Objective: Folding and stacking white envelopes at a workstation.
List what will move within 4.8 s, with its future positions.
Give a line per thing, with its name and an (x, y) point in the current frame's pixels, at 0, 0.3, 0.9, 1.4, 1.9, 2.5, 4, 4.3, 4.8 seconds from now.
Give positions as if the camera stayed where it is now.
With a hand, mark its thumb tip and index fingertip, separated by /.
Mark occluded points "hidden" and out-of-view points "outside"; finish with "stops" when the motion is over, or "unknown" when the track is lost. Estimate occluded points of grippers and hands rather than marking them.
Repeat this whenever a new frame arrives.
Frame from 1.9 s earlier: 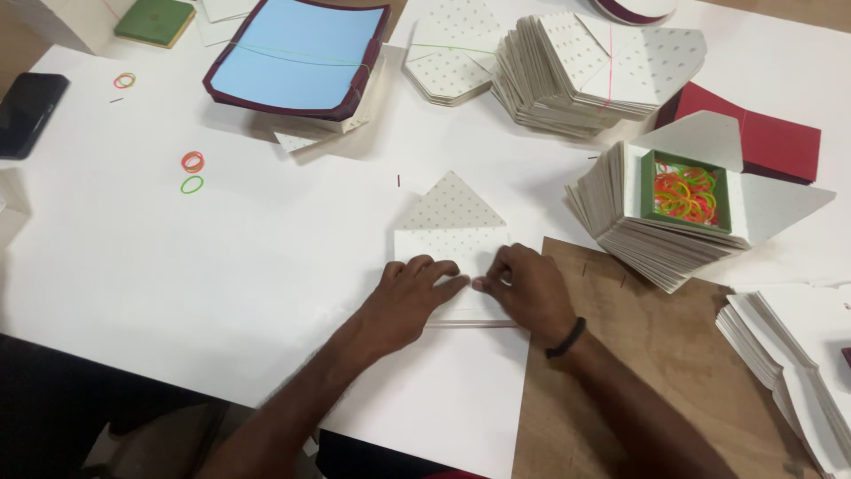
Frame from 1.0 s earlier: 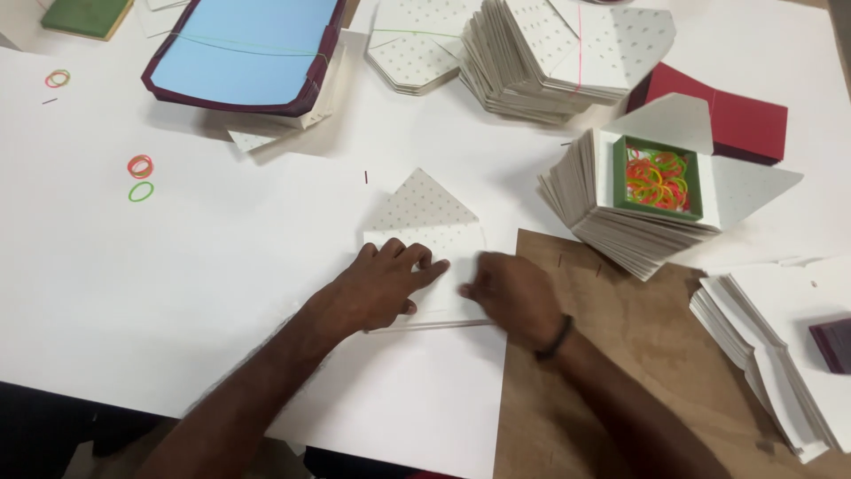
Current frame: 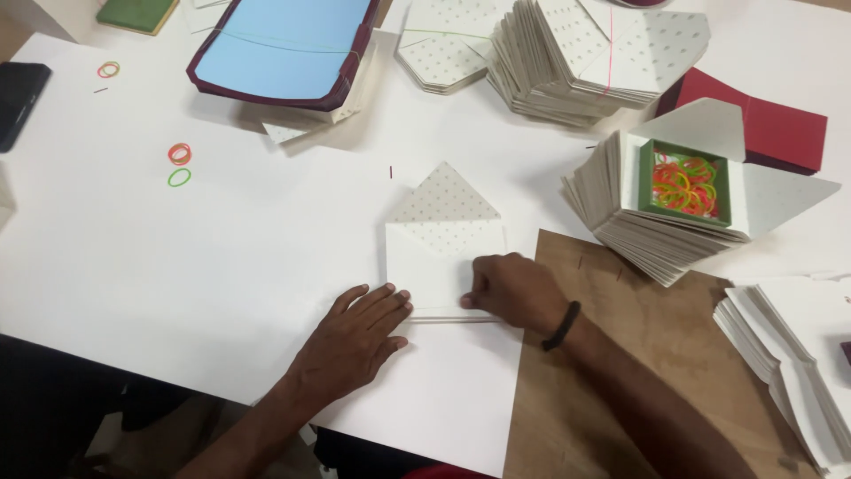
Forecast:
left hand: (405, 345)/(408, 309) (412, 340)/(413, 311) (429, 310)/(424, 287) (424, 311)/(439, 263) (424, 302)/(409, 249) (427, 295)/(402, 238) (436, 306)/(441, 273) (449, 320)/(445, 276) (448, 317)/(447, 279)
right hand: (458, 301)/(481, 298) (431, 274)/(455, 270) (461, 306)/(486, 302) (494, 304)/(484, 269) (488, 264)/(507, 236) (487, 285)/(515, 243) (479, 349)/(488, 283) (457, 339)/(458, 288) (469, 313)/(458, 292)

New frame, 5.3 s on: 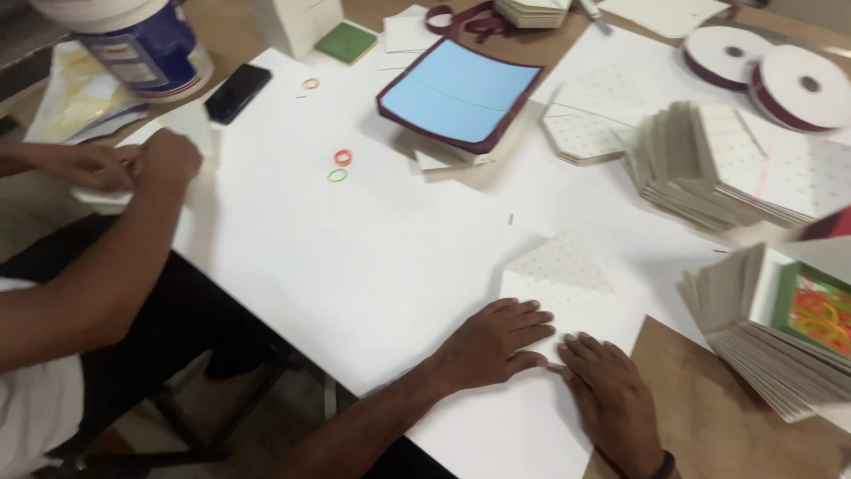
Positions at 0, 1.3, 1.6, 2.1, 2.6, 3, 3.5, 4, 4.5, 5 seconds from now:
left hand: (543, 367)/(551, 333) (539, 366)/(544, 332) (540, 368)/(544, 334) (541, 366)/(544, 333) (540, 367)/(544, 334) (539, 365)/(544, 333) (535, 356)/(543, 333) stops
right hand: (566, 374)/(560, 346) (563, 375)/(556, 347) (560, 376)/(554, 350) (559, 376)/(554, 350) (558, 377)/(553, 349) (560, 375)/(556, 349) (509, 310)/(501, 289) (409, 279)/(409, 253) (382, 263)/(383, 239) (375, 255)/(379, 238)

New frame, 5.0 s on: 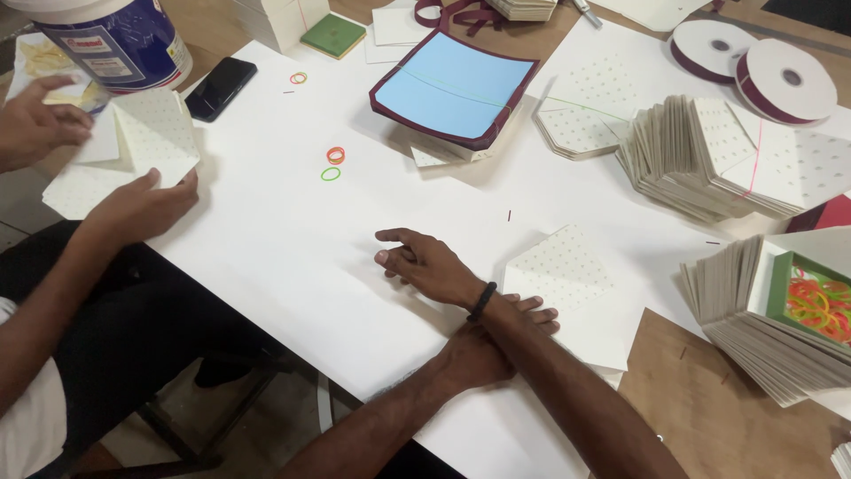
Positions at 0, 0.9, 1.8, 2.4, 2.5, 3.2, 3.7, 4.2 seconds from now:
white envelope with dotted lining: (126, 153) (264, 222) (602, 313) (591, 310) (589, 308) (586, 308) (583, 303) (576, 300)
left hand: (535, 350)/(552, 324) (543, 361)/(551, 326) (524, 329)/(543, 312) (529, 318)/(515, 269) (533, 322)/(520, 273) (512, 337)/(532, 310) (543, 333)/(532, 317) (544, 345)/(571, 318)
right hand: (378, 257)/(380, 239) (315, 220)/(350, 197) (634, 274)/(638, 268) (613, 259)/(617, 259) (612, 260)/(617, 259) (651, 356)/(615, 319) (603, 345)/(615, 320) (580, 319)/(618, 332)

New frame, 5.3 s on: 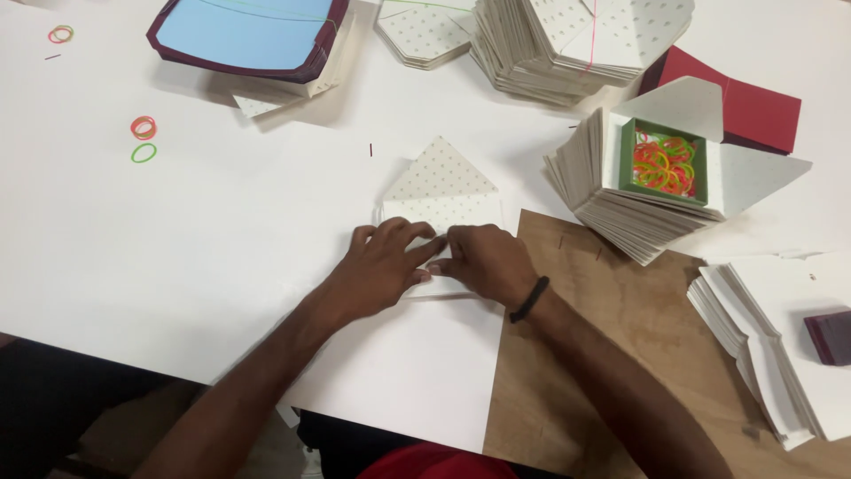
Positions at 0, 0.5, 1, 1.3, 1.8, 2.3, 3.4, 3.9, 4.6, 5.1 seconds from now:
stack of folded white envelopes: (441, 253) (441, 253) (441, 253) (441, 253) (441, 253) (445, 283) (442, 242) (447, 264) (431, 222) (431, 229)
left hand: (429, 279)/(441, 244) (396, 331)/(394, 292) (405, 326)/(400, 283) (399, 326)/(400, 283) (406, 289)/(403, 282) (407, 292)/(372, 223) (425, 277)/(393, 209) (403, 262)/(392, 240) (409, 280)/(370, 218) (417, 302)/(415, 251)
right hand: (433, 268)/(459, 262) (404, 277)/(433, 270) (411, 288)/(443, 284) (480, 283)/(515, 283) (462, 239)/(503, 213) (450, 248)/(489, 189) (462, 275)/(476, 215) (468, 259)/(476, 225) (469, 252)/(483, 221) (473, 259)/(492, 214)

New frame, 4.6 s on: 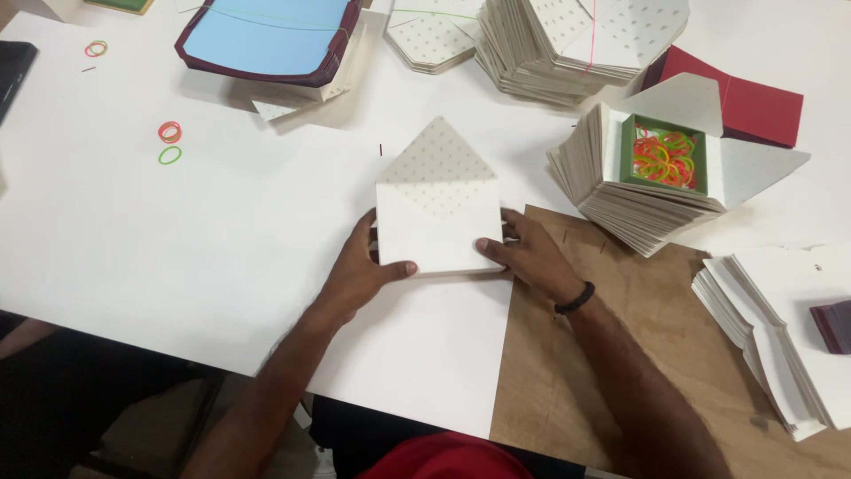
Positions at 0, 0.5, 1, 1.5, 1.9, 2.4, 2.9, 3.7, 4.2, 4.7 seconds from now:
left hand: (417, 268)/(380, 210) (425, 291)/(423, 240) (447, 287)/(432, 230) (448, 289)/(439, 231) (442, 281)/(442, 240) (390, 281)/(392, 266) (392, 301)/(392, 281) (394, 302)/(393, 269) (392, 293)/(385, 275) (421, 301)/(415, 257)
right hand: (475, 241)/(489, 214) (480, 249)/(499, 206) (438, 309)/(444, 246) (458, 307)/(466, 242) (441, 299)/(457, 234) (446, 301)/(461, 240) (441, 306)/(460, 239) (442, 288)/(451, 230) stops

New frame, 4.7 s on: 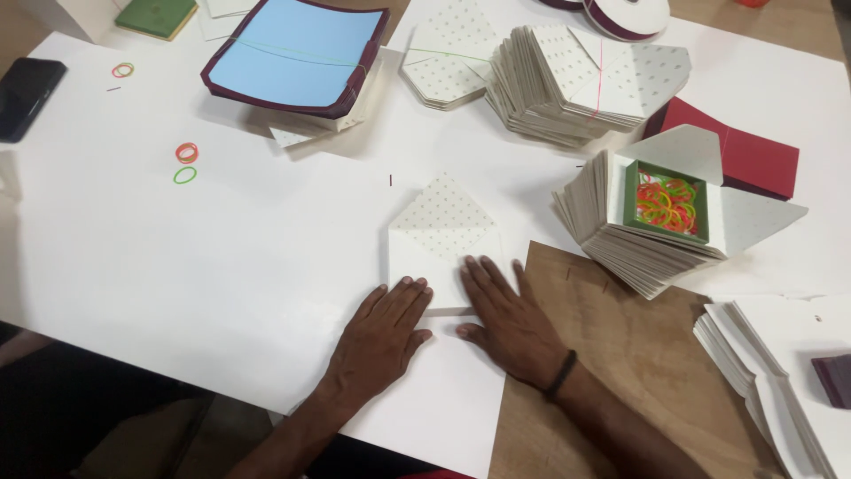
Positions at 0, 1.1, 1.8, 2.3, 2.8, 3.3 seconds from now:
white envelope with dotted lining: hidden hidden (125, 217) (135, 208) (447, 201) (457, 242)
left hand: (432, 337)/(427, 292) (429, 318)/(436, 285) (443, 307)/(440, 294) (439, 310)/(436, 275) (435, 309)/(435, 290) (417, 270)/(412, 255)
right hand: (456, 331)/(464, 270) (480, 299)/(480, 286) (323, 236)/(313, 216) (208, 204)/(209, 196) (493, 152)/(501, 133) (488, 203)/(496, 184)

